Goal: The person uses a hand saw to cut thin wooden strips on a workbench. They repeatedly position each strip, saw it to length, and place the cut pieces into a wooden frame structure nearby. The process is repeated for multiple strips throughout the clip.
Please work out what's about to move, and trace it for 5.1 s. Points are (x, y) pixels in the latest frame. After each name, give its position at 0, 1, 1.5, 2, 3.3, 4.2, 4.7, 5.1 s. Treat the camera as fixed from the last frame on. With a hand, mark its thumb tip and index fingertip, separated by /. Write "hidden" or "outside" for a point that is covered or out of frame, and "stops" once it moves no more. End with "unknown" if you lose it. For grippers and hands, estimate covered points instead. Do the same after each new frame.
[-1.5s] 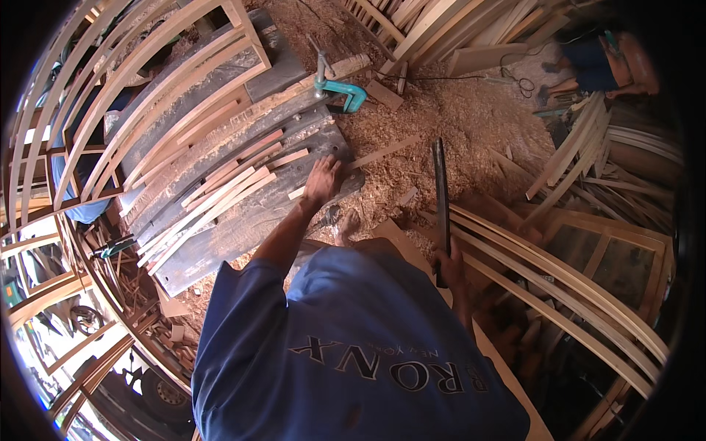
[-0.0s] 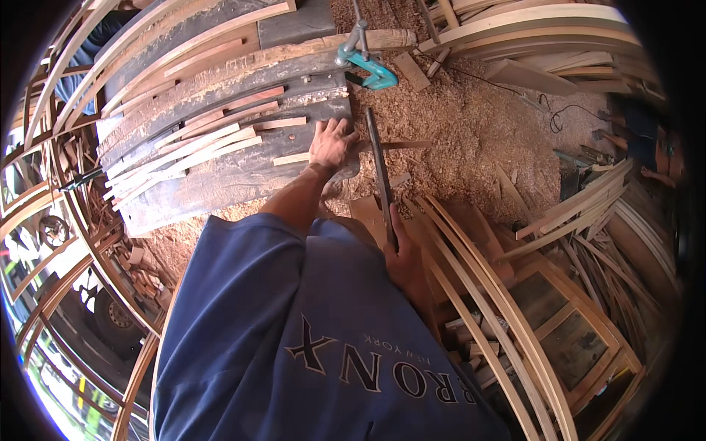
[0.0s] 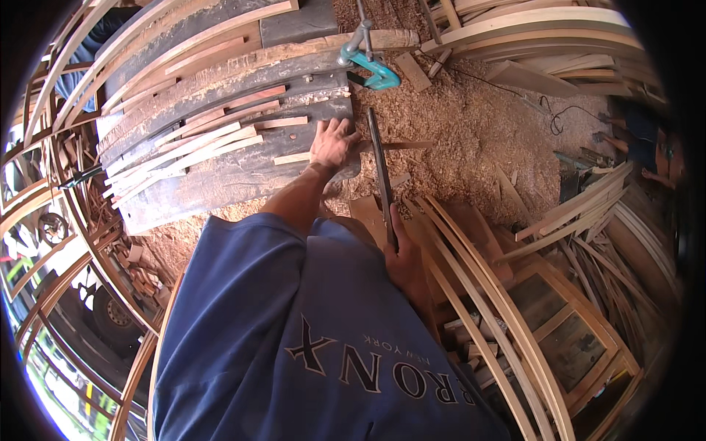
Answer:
dark hand saw: (382, 176) (387, 185) (384, 169) (385, 177) (370, 158) (376, 164) (376, 163) (374, 155)
left hand: (360, 144)/(355, 138) (362, 142)/(359, 133) (360, 140)/(359, 131) (357, 147)/(354, 137) (359, 149)/(357, 143) (344, 160)/(352, 135) (346, 155)/(352, 137) (351, 151)/(351, 140)
right hand: (393, 242)/(396, 204) (397, 247)/(402, 206) (396, 240)/(399, 201) (395, 238)/(403, 201) (386, 228)/(387, 190) (388, 230)/(389, 194) (396, 239)/(395, 196) (394, 230)/(395, 190)

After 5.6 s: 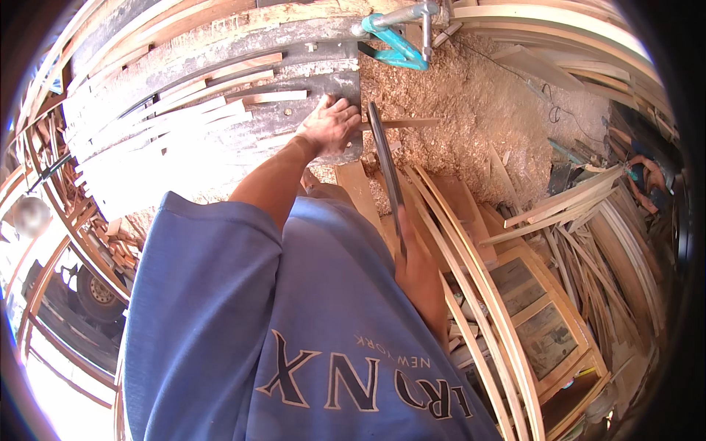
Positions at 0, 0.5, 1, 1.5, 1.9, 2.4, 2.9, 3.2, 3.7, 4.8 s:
dark hand saw: (388, 171) (387, 175) (382, 152) (375, 135) (373, 151) (381, 173) (381, 187) (375, 161) (401, 188) (279, 142)
thin wooden strip: (324, 131) (324, 132) (325, 131) (323, 129) (321, 139) (323, 130) (323, 130) (321, 130) (322, 130) (161, 216)
left hand: (343, 139)/(352, 122) (347, 137)/(353, 122) (342, 142)/(354, 122) (340, 141)/(350, 120) (342, 149)/(353, 135) (343, 143)/(350, 123) (350, 135)/(350, 123) (348, 134)/(346, 125) (350, 135)/(349, 123) (117, 231)/(120, 226)
right hand: (399, 237)/(402, 188) (397, 258)/(401, 214) (393, 220)/(396, 184) (390, 211)/(391, 172) (376, 221)/(383, 182) (394, 252)/(404, 210) (392, 256)/(400, 215) (387, 235)/(394, 195) (396, 252)/(417, 222) (334, 166)/(327, 144)

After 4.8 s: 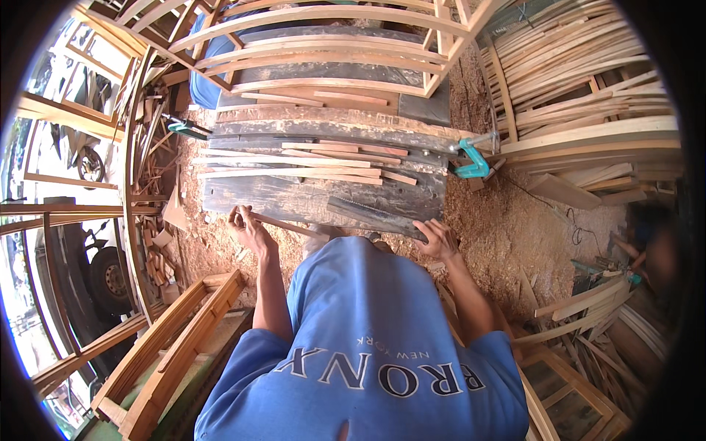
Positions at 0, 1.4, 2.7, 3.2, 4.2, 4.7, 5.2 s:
dark hand saw: (378, 217) (358, 211) stops
thin wooden strip: (278, 223) (330, 155) (356, 160) (356, 160) (359, 169) (349, 174) (362, 162)
longer thin wooden strip: (342, 154) (342, 154) (347, 174) (323, 166) stops
left hand: (238, 208)/(236, 209) (292, 149)/(288, 153) (313, 183)/(316, 179) (304, 177)/(305, 172) (324, 169)/(325, 153) (306, 171)/(305, 165) (324, 163)/(324, 161)
right hand: (417, 241)/(417, 222) (361, 155)/(366, 162) (405, 199)/(407, 185) (389, 179)/(392, 168) (403, 176)/(405, 176) (397, 170)/(409, 164) (395, 175)/(400, 172)

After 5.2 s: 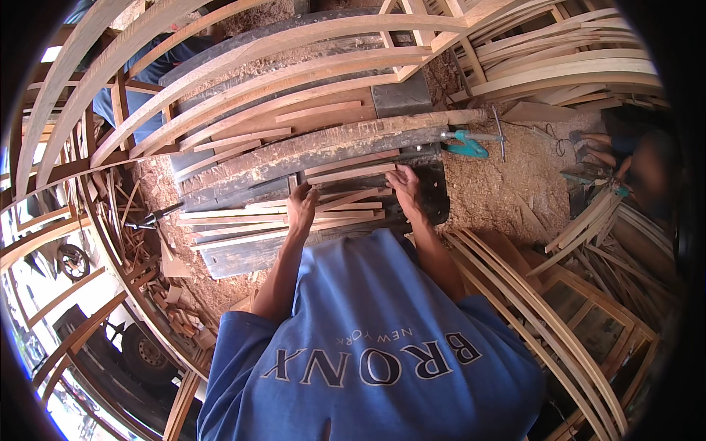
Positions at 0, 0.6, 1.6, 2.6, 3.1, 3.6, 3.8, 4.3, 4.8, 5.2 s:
thin wooden strip: (352, 173) (350, 170) (321, 102) (328, 97) (328, 97) (328, 97) (328, 97) (328, 97) (289, 186) (299, 191)
thin wooden strip: (352, 161) (352, 161) (352, 161) (352, 161) (352, 161) (317, 201) (284, 213) (254, 211) (280, 195) (293, 200)
left hand: (315, 190)/(312, 184) (309, 182)/(304, 180) (277, 126)/(276, 112) (279, 217)/(284, 210) (276, 217)/(278, 209) (297, 216)/(298, 211) (265, 210)/(267, 204) (234, 192)/(240, 183) (259, 176)/(274, 161) (276, 179)/(291, 170)
right hand: (389, 173)/(391, 167) (394, 162)/(393, 156) (359, 101)/(364, 97) (392, 104)/(393, 96) (391, 166)/(388, 152) (364, 197)/(360, 188) (331, 204)/(327, 192) (336, 98)/(332, 90) (294, 196)/(292, 185) (303, 204)/(300, 190)

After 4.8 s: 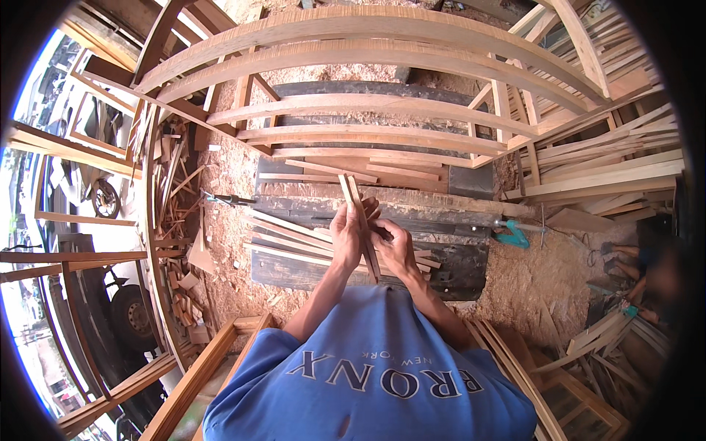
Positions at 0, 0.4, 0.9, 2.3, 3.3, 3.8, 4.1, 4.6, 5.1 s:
thin wooden strip: (365, 224) (373, 231) (378, 235) (247, 280) (274, 253) (272, 252) (292, 252) (333, 220) (334, 223)
thin wooden strip: (357, 228) (369, 234) (376, 242) (254, 284) (274, 258) (272, 257) (290, 255) (302, 256) (355, 283)
dark pen: (335, 218) (335, 218) (335, 218) (335, 218) (318, 261) (333, 220) (326, 220) hidden hidden
left hand: (350, 204)/(364, 198) (366, 212)/(378, 210) (374, 218)/(386, 218) (212, 280)/(218, 270) (234, 235)/(244, 227) (232, 242)/(240, 232) (262, 241)/(270, 238) (266, 249)/(278, 239) (324, 269)/(303, 253)
right hand: (369, 233)/(370, 224) (375, 241)/(376, 230) (383, 246)/(383, 235) (342, 218)/(351, 215) (305, 274)/(306, 266) (347, 224)/(347, 212) (319, 268)/(317, 257) (369, 230)/(370, 222) (407, 291)/(406, 293)

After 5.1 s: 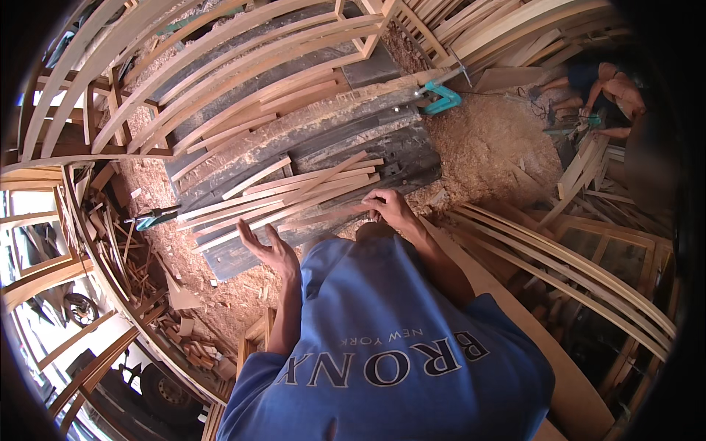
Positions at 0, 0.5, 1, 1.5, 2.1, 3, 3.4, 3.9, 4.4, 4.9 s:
dark hand saw: (359, 201) (359, 201) (402, 199) (476, 183) (445, 179) (451, 177) (452, 183) (456, 192) (444, 168) (461, 195)
thin wooden strip: (309, 223) (346, 236) (385, 204) (402, 168) (404, 169) (404, 172) stops
left hand: (268, 223)/(240, 221) (353, 228)/(346, 224) (388, 201)/(380, 191) (425, 168)/(423, 158) (430, 164)/(426, 159) (431, 165)/(429, 160) (431, 165)/(429, 160) (430, 166)/(429, 162) (428, 174)/(428, 156) (428, 181)/(427, 165)
right hand: (364, 201)/(364, 205) (403, 177)/(397, 164) (454, 204)/(450, 190) (489, 229)/(487, 222) (475, 218)/(474, 194) (483, 217)/(477, 195) (481, 218)/(477, 195) (482, 225)/(476, 200) (470, 210)/(466, 185) (486, 227)/(481, 202)

